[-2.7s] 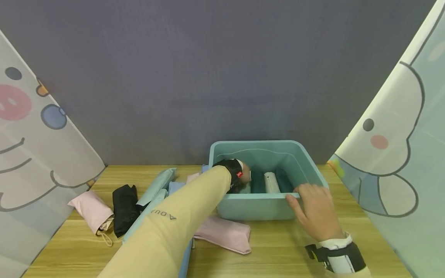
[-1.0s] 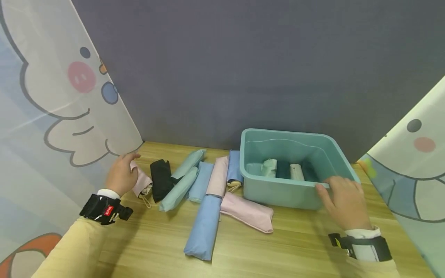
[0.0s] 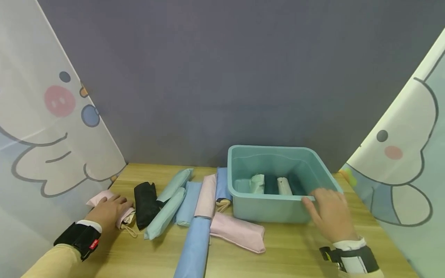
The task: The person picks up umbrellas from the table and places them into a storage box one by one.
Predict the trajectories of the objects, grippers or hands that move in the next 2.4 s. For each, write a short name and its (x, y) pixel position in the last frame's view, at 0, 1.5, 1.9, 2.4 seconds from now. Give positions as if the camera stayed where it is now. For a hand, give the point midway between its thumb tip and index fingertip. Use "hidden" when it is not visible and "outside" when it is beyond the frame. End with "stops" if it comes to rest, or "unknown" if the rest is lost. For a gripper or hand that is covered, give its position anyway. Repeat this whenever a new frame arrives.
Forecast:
pink folded umbrella with beige strap: (113, 207) (137, 220) (164, 210) (214, 182)
left hand: (118, 220) (138, 202) (163, 187) (210, 154)

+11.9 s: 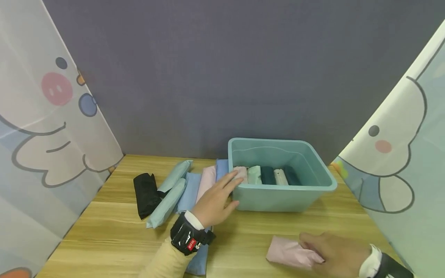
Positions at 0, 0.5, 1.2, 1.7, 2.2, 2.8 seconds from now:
pink folded umbrella in wide sleeve: (293, 253) (259, 240) (250, 235) (275, 211) (258, 148) hidden
right hand: (308, 267) (269, 248) (251, 241) (259, 196) (255, 131) unknown

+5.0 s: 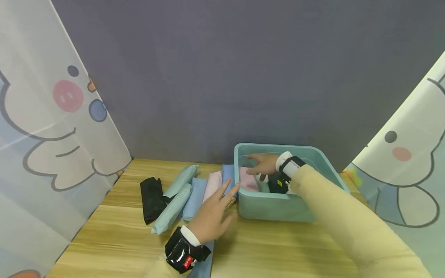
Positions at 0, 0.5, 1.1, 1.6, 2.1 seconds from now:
left hand: (236, 202) (207, 190) (186, 222) (183, 231) (192, 217)
right hand: (247, 165) (245, 165) (215, 235) (199, 258) (197, 259)

